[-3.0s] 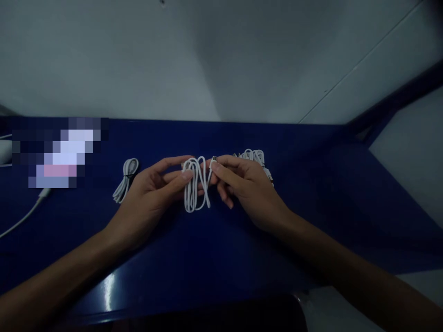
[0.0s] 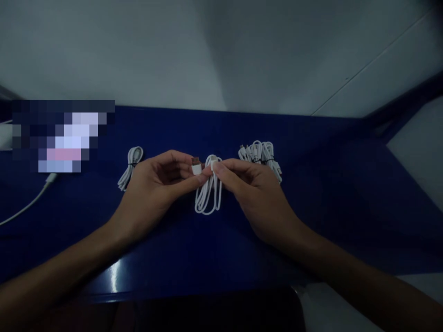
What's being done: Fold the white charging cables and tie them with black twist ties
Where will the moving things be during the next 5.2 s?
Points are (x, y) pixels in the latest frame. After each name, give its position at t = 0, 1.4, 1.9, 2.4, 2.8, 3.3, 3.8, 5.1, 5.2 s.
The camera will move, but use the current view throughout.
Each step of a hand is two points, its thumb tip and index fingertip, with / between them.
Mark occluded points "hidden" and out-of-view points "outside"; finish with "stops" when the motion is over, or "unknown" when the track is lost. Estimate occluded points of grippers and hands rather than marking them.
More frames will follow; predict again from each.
left hand: (210, 179)/(202, 167) (207, 173)/(209, 165) (208, 171)/(209, 167) (208, 172)/(210, 166) (207, 167)/(208, 163) (209, 171)/(209, 165) (207, 166)/(208, 167) (206, 172)/(210, 165) (206, 171)/(211, 163)
right hand: (211, 164)/(201, 175) (215, 162)/(208, 175) (215, 160)/(214, 180) (215, 159)/(218, 180) (219, 158)/(211, 177) (215, 160)/(210, 185) (213, 165)/(213, 181) stops

